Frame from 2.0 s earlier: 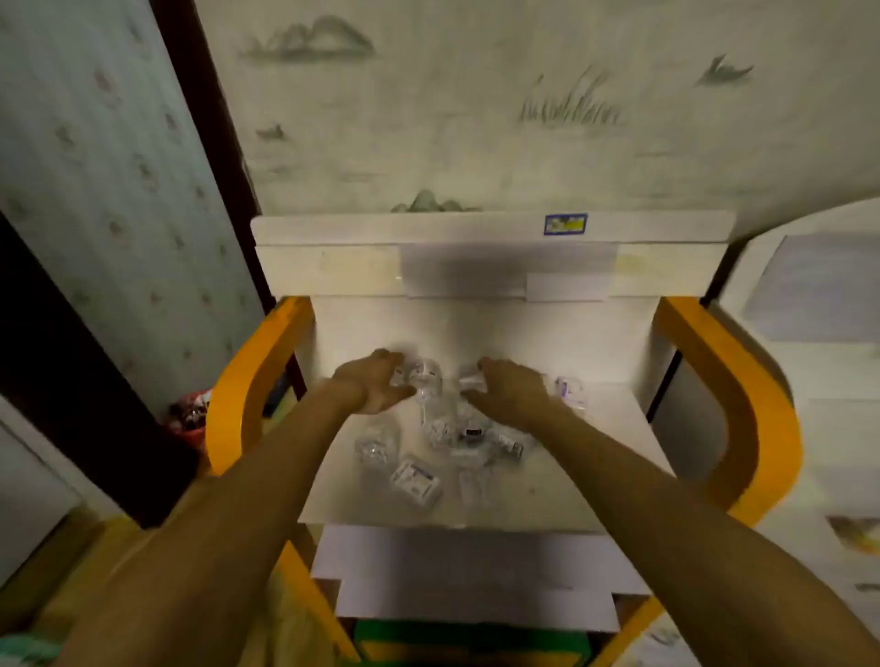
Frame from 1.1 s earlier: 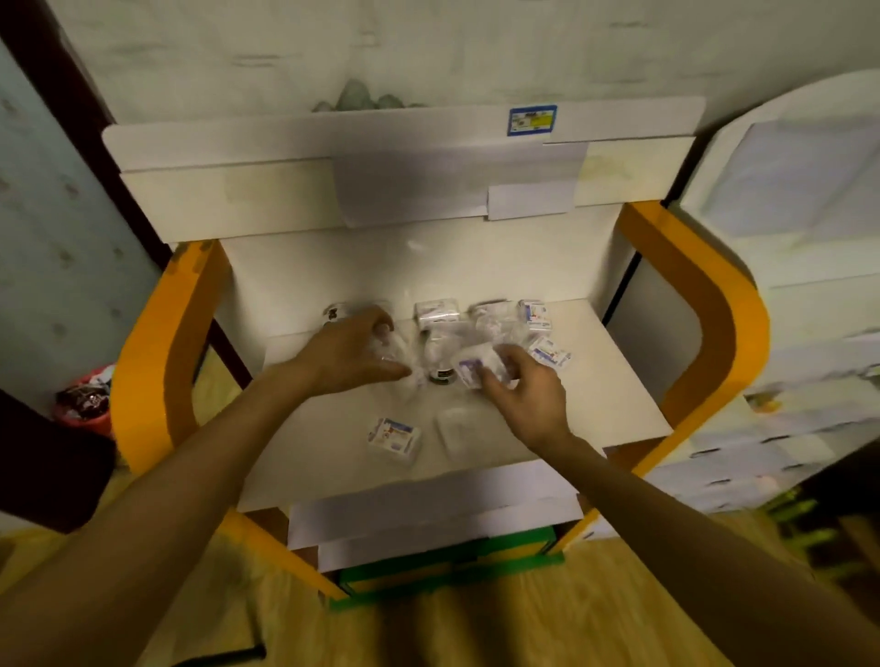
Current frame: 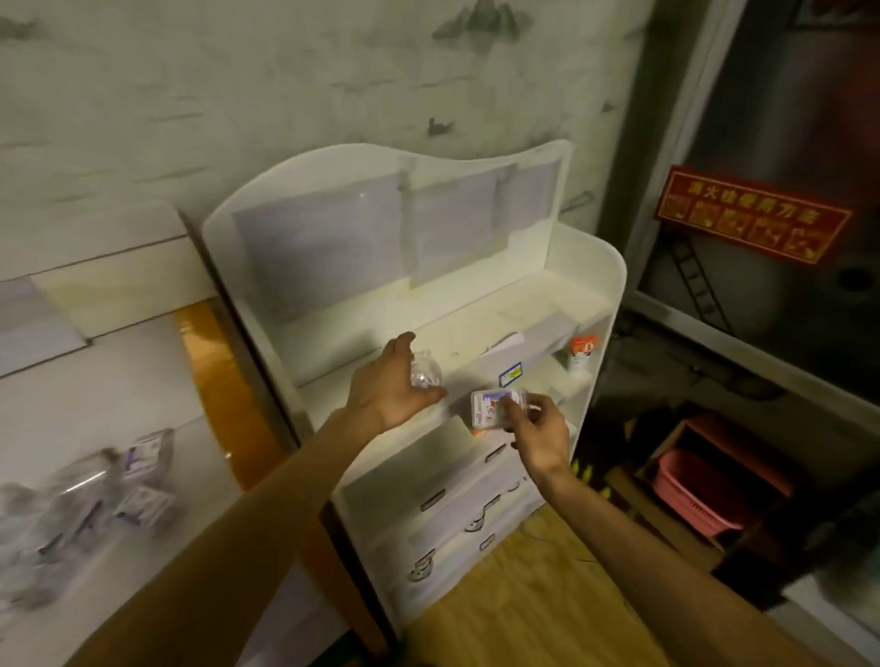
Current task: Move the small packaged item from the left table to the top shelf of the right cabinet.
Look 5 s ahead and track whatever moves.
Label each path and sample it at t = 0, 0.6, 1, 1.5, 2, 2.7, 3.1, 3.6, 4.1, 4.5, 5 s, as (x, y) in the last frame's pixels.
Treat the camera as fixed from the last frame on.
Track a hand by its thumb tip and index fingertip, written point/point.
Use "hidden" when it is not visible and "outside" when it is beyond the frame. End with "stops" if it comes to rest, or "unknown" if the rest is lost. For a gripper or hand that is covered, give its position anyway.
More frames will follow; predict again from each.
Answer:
round clear plastic jar: (424, 371) (461, 334) (500, 310) (514, 302) (506, 305) stops
small flat box with blue label: (498, 407) (527, 355) (573, 310) (572, 294) stops
round clear plastic jar: outside outside outside outside outside outside outside outside outside outside (58, 431)
clear cup with black label: (8, 559) (8, 559) (8, 559) (8, 559) (8, 559) (8, 559) (8, 559) outside outside outside (209, 428)
left hand: (452, 390)/(416, 334) (483, 339)/(458, 324) (513, 308)/(495, 304) (538, 300)/(505, 289) (490, 292)/(458, 270) (29, 487)/outside outside outside outside outside (79, 457)/outside
right hand: (505, 395)/(517, 398) (534, 345)/(546, 346) (582, 301)/(593, 304) (571, 303)/(572, 289) (540, 279)/(541, 262) (128, 381)/(134, 321) (24, 601)/(18, 524) outside outside outside (167, 440)/(205, 373)

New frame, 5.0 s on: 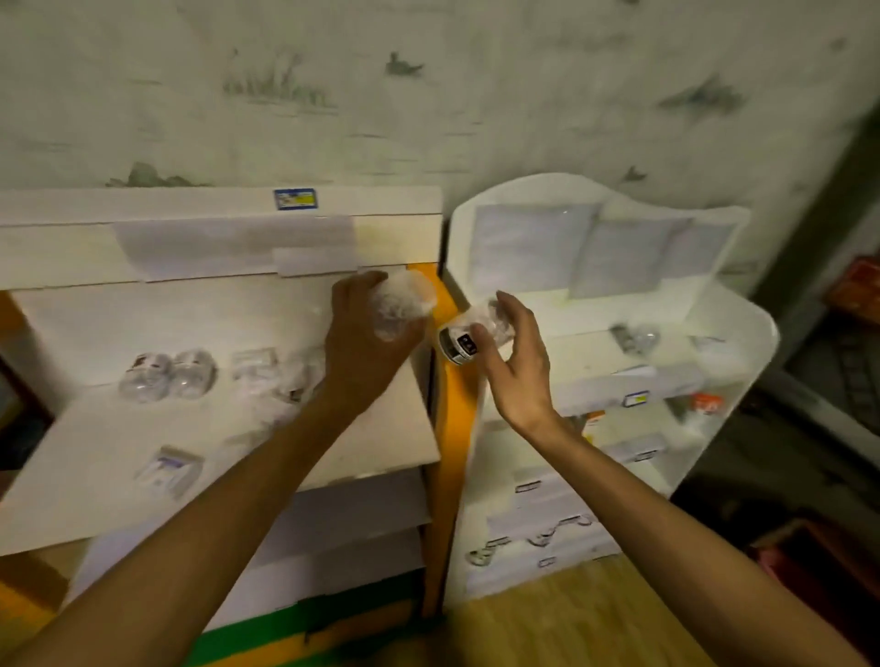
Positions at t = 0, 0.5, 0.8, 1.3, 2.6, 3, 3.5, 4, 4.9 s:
round clear plastic jar: (400, 303) (608, 336) (642, 365) (646, 349) (631, 350) stops
clear cup with black label: (474, 333) (701, 378) (753, 395) (713, 372) (532, 381) (518, 366) (513, 377) stops
small flat box with blue label: (227, 461) (227, 461) (227, 461) (227, 461) (227, 461) (227, 461) (227, 461) (239, 459) (260, 456)
left hand: (426, 318)/(381, 276) (655, 352)/(612, 305) (688, 381)/(648, 350) (683, 353)/(653, 331) (562, 391)/(535, 372) (491, 431)/(460, 405) (333, 521)/(265, 498) (174, 574)/(111, 539) (197, 486)/(175, 451)
right hand: (478, 324)/(498, 293) (708, 364)/(724, 352) (754, 386)/(774, 372) (715, 362)/(729, 349) (554, 373)/(546, 345) (530, 358)/(533, 330) (407, 425)/(393, 381) (255, 492)/(240, 439) (234, 470)/(264, 424)

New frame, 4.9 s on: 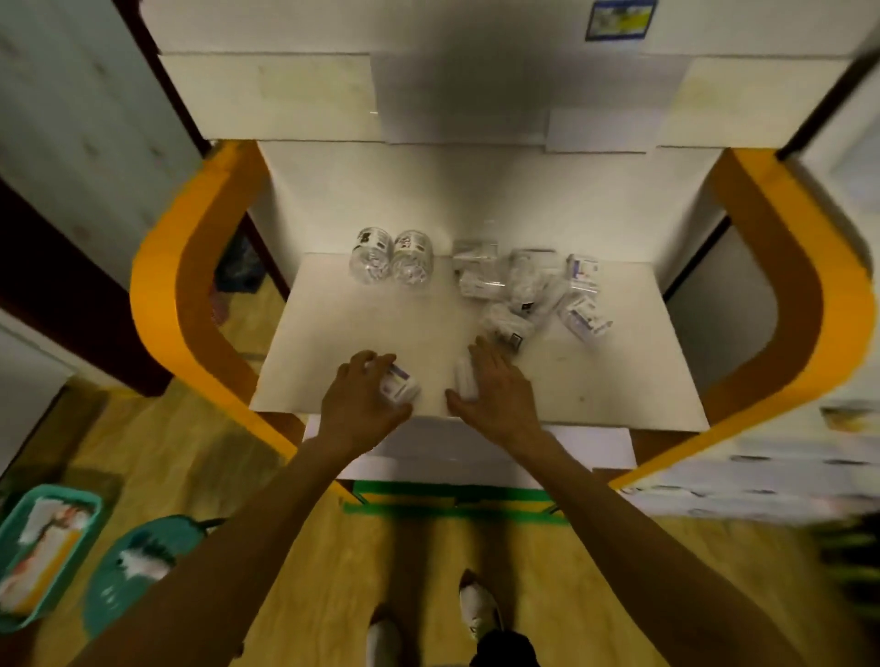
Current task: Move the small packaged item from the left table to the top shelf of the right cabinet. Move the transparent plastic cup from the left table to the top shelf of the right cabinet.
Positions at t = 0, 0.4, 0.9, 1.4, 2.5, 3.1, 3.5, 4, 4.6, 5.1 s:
small flat box with blue label: (397, 384) (394, 376) (561, 432) (871, 524) outside outside stops
small flat box with blue label: (467, 377) (488, 377) (641, 491) outside outside outside outside outside stops
left hand: (414, 401)/(391, 356) (397, 350)/(403, 368) (584, 411)/(573, 429) outside outside outside outside outside (823, 555)/(793, 496) (585, 505)/(534, 455)
right hand: (447, 391)/(477, 345) (494, 359)/(475, 360) (659, 492)/(629, 474) outside outside outside outside outside (878, 572)/(854, 500) (638, 500)/(618, 432)

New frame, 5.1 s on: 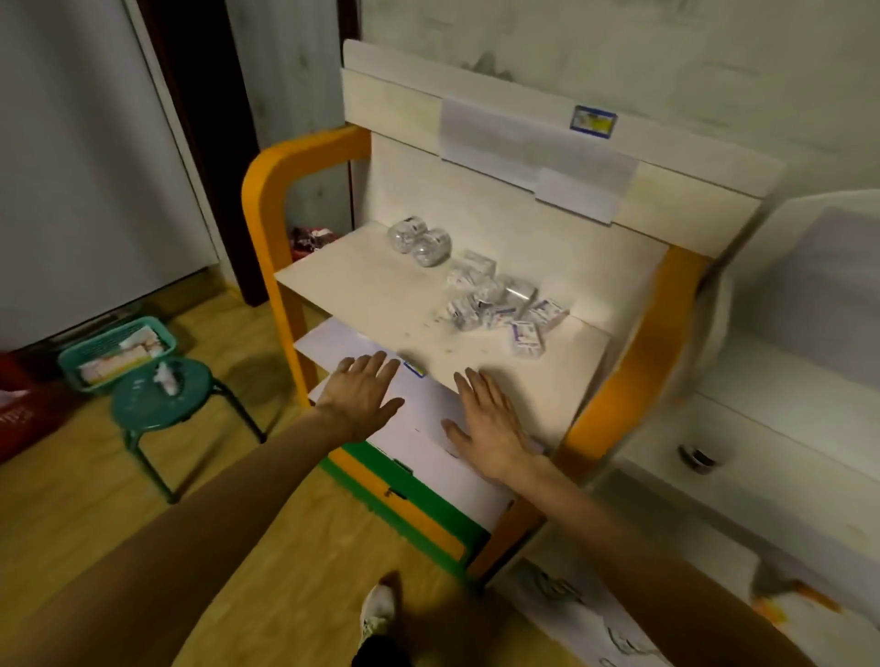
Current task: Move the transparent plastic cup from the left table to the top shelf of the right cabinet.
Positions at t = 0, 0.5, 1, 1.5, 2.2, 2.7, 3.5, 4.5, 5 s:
round clear plastic jar: (406, 234) (406, 234) (406, 234) (401, 240) (429, 216) (661, 318) (867, 551) outside hidden
round clear plastic jar: (432, 248) (432, 248) (432, 248) (423, 254) (460, 255) (691, 429) outside outside hidden
left hand: (406, 395)/(396, 354) (372, 289)/(361, 264) (385, 252)/(389, 222) (392, 250)/(402, 214) (420, 219)/(413, 188) (645, 352)/(662, 276) outside outside outside
right hand: (446, 417)/(460, 372) (413, 301)/(429, 277) (408, 258)/(420, 224) (406, 253)/(416, 223) (421, 233)/(460, 211) (656, 405)/(727, 399) outside outside outside

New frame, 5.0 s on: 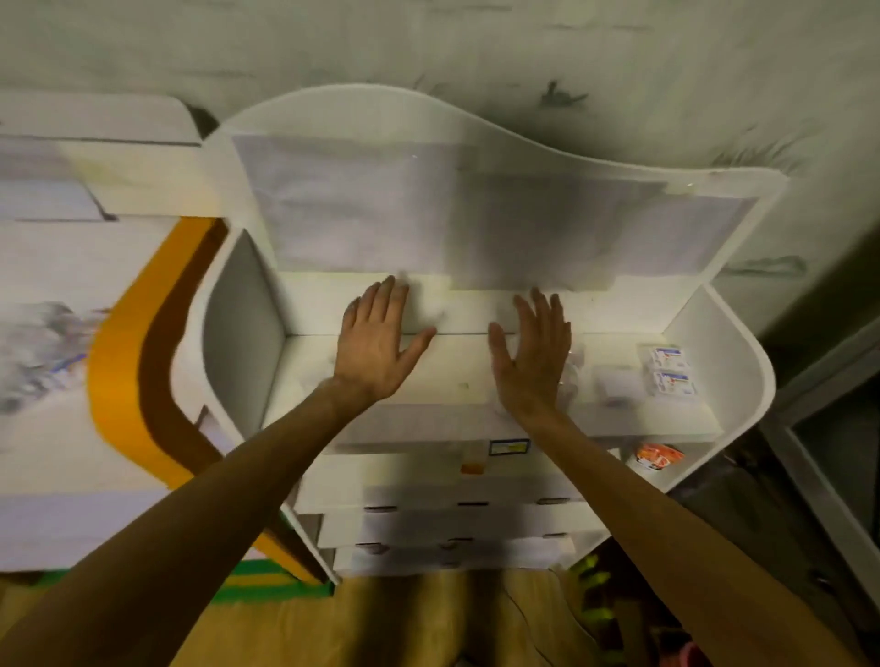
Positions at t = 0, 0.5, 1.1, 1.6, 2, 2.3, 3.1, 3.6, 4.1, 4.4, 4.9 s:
clear cup with black label: outside outside outside outside outside outside outside (129, 387) (311, 442) (360, 385) (367, 373)
clear cup with black label: (12, 345) (12, 345) (12, 345) (12, 345) (12, 345) (4, 350) outside (229, 444) (357, 452) (409, 406) (392, 379)
left hand: (430, 325)/(400, 283) outside outside outside outside outside outside (130, 432)/(127, 336) (302, 465)/(327, 409) (351, 400)/(374, 360) (358, 381)/(376, 343)
right hand: (496, 322)/(516, 299) (41, 374)/(73, 320) outside outside outside/(15, 312) outside/(10, 309) outside (187, 438)/(249, 398) (335, 441)/(376, 400) (391, 410)/(421, 374) (377, 390)/(390, 354)

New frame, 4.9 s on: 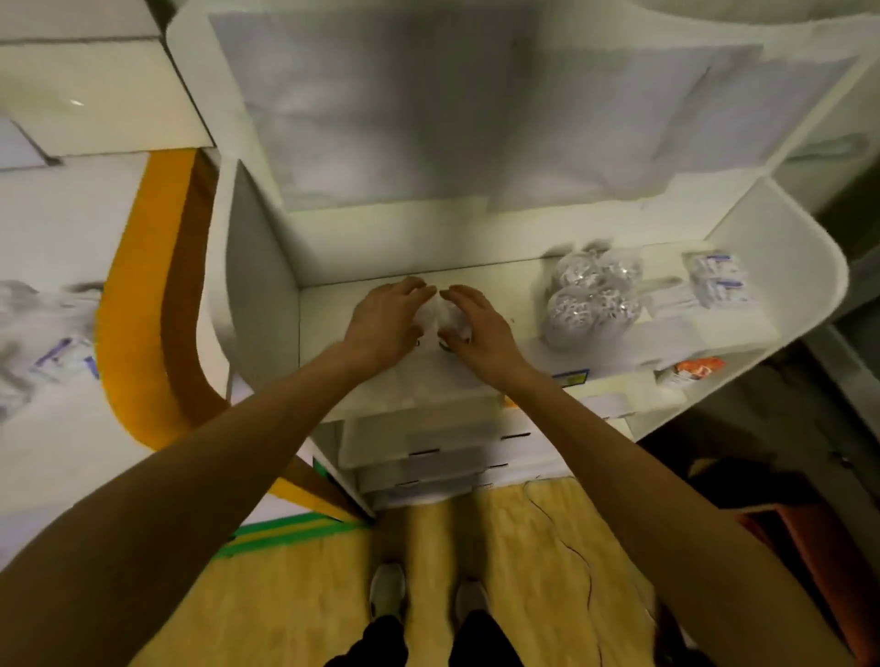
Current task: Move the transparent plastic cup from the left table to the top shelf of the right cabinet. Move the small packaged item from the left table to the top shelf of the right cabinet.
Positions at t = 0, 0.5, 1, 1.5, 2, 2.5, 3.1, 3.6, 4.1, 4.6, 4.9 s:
clear cup with black label: outside outside outside outside outside outside outside outside outside (294, 559) (378, 489)
clear cup with black label: (6, 311) (6, 311) (6, 311) (6, 311) (6, 311) (2, 318) (7, 343) outside (54, 476) (399, 539) (458, 509)
left hand: (418, 330)/(431, 285) (388, 313)/(370, 246) (158, 362)/(138, 312) outside outside outside outside outside outside outside/(280, 523) (391, 564)/(373, 453)
right hand: (442, 336)/(446, 295) (449, 340)/(460, 275) (270, 309)/(273, 226) outside outside outside outside outside outside/(13, 482) (359, 621)/(399, 561) (431, 568)/(478, 516)

